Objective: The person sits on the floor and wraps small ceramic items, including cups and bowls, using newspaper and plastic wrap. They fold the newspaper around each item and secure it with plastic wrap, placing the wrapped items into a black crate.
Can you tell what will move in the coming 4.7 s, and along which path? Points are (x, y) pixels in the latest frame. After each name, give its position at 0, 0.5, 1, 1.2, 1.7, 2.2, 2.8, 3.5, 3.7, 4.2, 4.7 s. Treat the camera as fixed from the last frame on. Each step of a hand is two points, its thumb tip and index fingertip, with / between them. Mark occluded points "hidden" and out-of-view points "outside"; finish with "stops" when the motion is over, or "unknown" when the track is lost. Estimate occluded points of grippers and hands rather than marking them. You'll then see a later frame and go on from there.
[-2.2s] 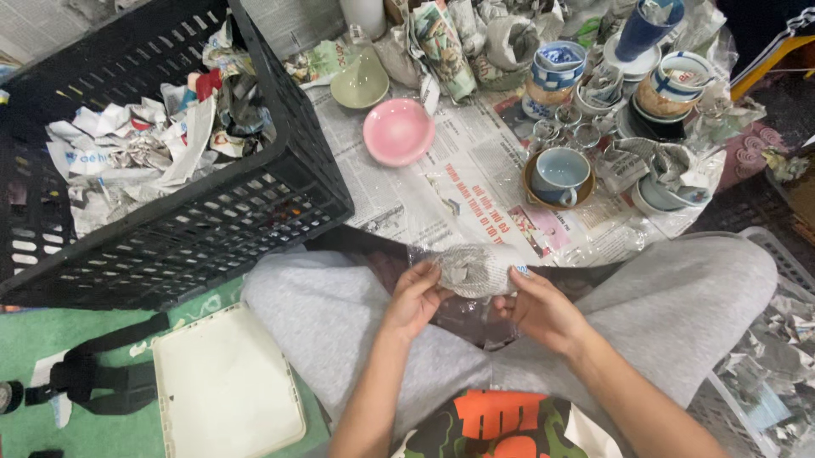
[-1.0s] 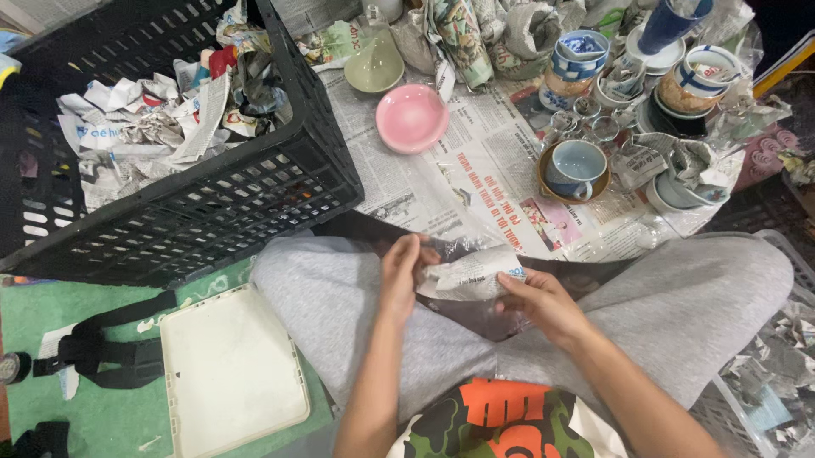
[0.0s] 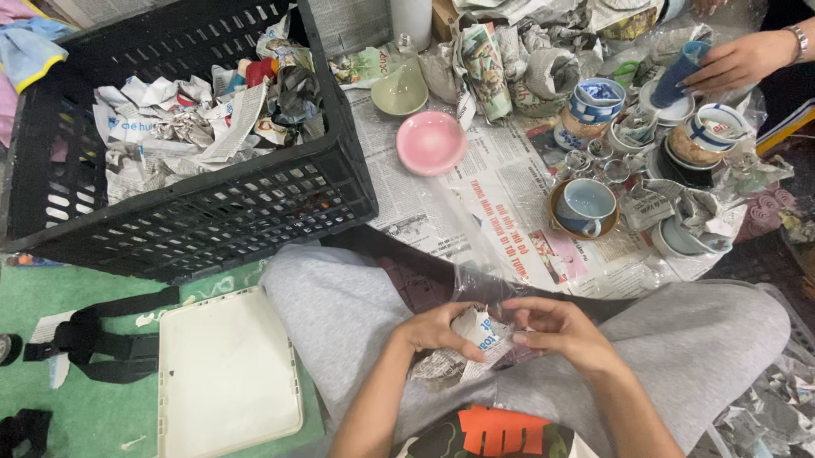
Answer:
newspaper sheet with blue print: (469, 346) (470, 341) (474, 340) (474, 345) (474, 354) (472, 355) (474, 351) (482, 356) (482, 366) (486, 360) (489, 359)
left hand: (475, 359)/(491, 318) (473, 356)/(493, 318) (475, 356)/(495, 319) (475, 355)/(495, 318) (475, 362)/(492, 323) (462, 368)/(492, 337) (475, 359)/(493, 328) stops
right hand: (515, 343)/(501, 310) (527, 352)/(529, 344) (525, 345)/(507, 310) (522, 354)/(498, 331) (519, 372)/(501, 344) (523, 339)/(520, 329) (516, 352)/(514, 342) (512, 349)/(498, 314) (505, 351)/(498, 332) (507, 345)/(499, 325) (512, 312)/(510, 298)

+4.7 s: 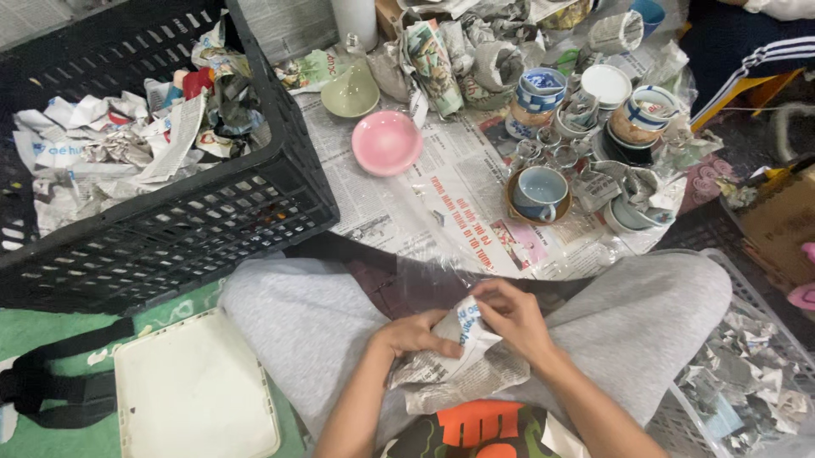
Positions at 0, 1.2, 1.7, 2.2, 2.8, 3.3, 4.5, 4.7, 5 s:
cream ceramic cup: hidden hidden (455, 237) (461, 212) stops
newspaper sheet with blue print: (461, 356) (441, 311) (416, 282) (409, 269) (409, 271) (437, 288) (447, 304) (427, 298) (442, 294)
left hand: (457, 353)/(465, 325) (431, 294)/(435, 284) (410, 280)/(406, 267) (401, 272)/(400, 260) (403, 270)/(402, 257) (419, 283)/(423, 271) (437, 300)/(450, 299) (418, 280)/(435, 283) (433, 297)/(440, 288)
right hand: (478, 307)/(476, 294) (468, 303)/(460, 285) (445, 258)/(453, 239) (456, 236)/(455, 219) (452, 285)/(453, 266) (452, 280)/(456, 259) (450, 292)/(445, 269) (441, 321)/(434, 305) (450, 299)/(452, 266)

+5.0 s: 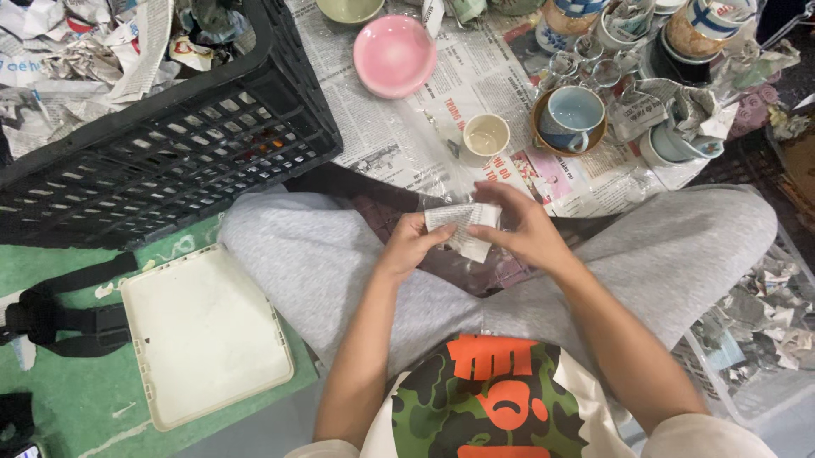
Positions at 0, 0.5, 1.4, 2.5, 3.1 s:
newspaper sheet with blue print: (463, 226) (479, 247) (472, 233) (505, 126) (480, 127)
left hand: (452, 230)/(459, 221) (459, 240)/(458, 217) (460, 234)/(458, 209) (443, 209)/(435, 188) (453, 217)/(445, 194)
right hand: (475, 232)/(478, 196) (484, 238)/(475, 210) (496, 236)/(476, 209) (517, 131)/(516, 125) (490, 136)/(496, 131)

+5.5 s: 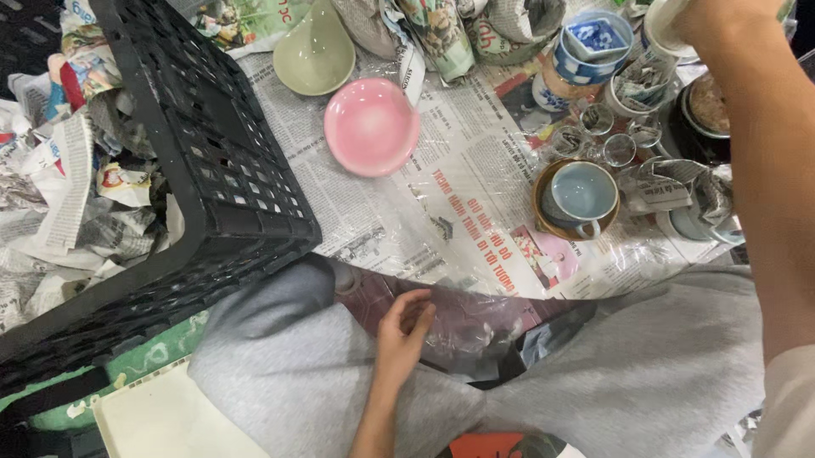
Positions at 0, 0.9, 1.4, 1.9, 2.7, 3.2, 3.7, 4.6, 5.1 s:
cream ceramic cup: (667, 25) (686, 24) stops
newspaper sheet with blue headline and photo: (525, 17) (525, 17) (523, 12) (510, 1) (444, 236) (419, 313) (449, 393) (462, 385) (471, 373)
left hand: (432, 309)/(429, 293) (434, 312)/(432, 290) (436, 312)/(433, 292) (436, 315)/(433, 294) (454, 280)/(405, 227) (455, 331)/(421, 287) (447, 395)/(442, 334) (464, 383)/(456, 332) (452, 369)/(447, 320)
right hand: (665, 10)/(682, 6) (420, 129)/(426, 88) (485, 58)/(498, 38) (464, 68)/(492, 37) (456, 283)/(455, 247) (490, 378)/(461, 358) (496, 402)/(482, 360) (478, 371)/(472, 338) (475, 370)/(483, 333)

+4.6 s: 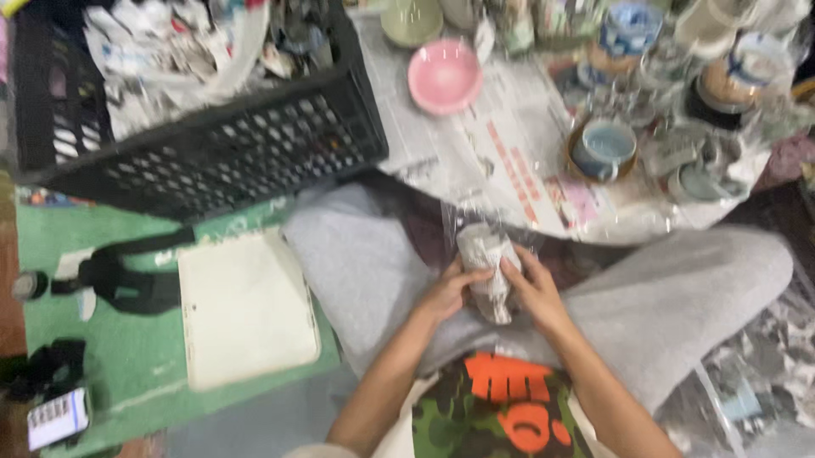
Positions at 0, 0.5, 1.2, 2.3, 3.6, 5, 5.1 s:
newspaper sheet with blue headline and photo: (486, 268) (496, 260) (486, 261) (492, 287) (509, 266) (493, 263) (492, 262)
left hand: (488, 271)/(486, 240) (479, 259)/(480, 232) (473, 252)/(476, 241) (466, 252)/(483, 246) (508, 292)/(496, 235) stops
right hand: (502, 261)/(500, 243) (500, 260)/(510, 242) (496, 273)/(504, 243) (518, 270)/(521, 258) (533, 250)/(534, 243) (496, 245)/(487, 231) (497, 245)/(493, 233)

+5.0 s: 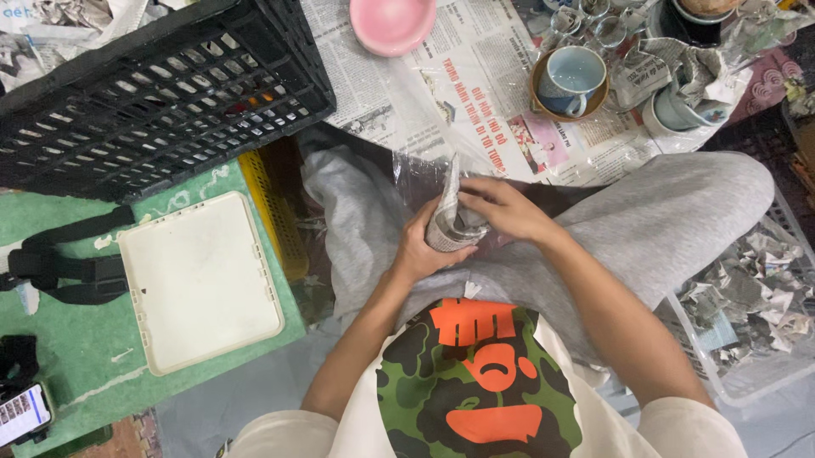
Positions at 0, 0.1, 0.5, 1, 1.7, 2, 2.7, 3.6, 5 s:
newspaper sheet with blue headline and photo: (455, 219) (454, 218) (459, 211) (458, 205) (431, 209) (436, 210) (445, 209) (456, 215) (475, 246)
left hand: (473, 251)/(447, 194) (471, 252)/(447, 194) (469, 247)/(447, 193) (466, 242)/(448, 191) (401, 202)/(438, 203) (410, 203)/(438, 204) (427, 206)/(441, 198) (437, 211)/(444, 206) (451, 248)/(448, 199)
right hand: (460, 200)/(451, 187) (462, 200)/(457, 188) (476, 176)/(473, 174) (479, 189)/(476, 154) (460, 219)/(457, 200) (454, 224)/(455, 193) (470, 210)/(470, 191) (503, 144)/(504, 125) (503, 233)/(496, 229)

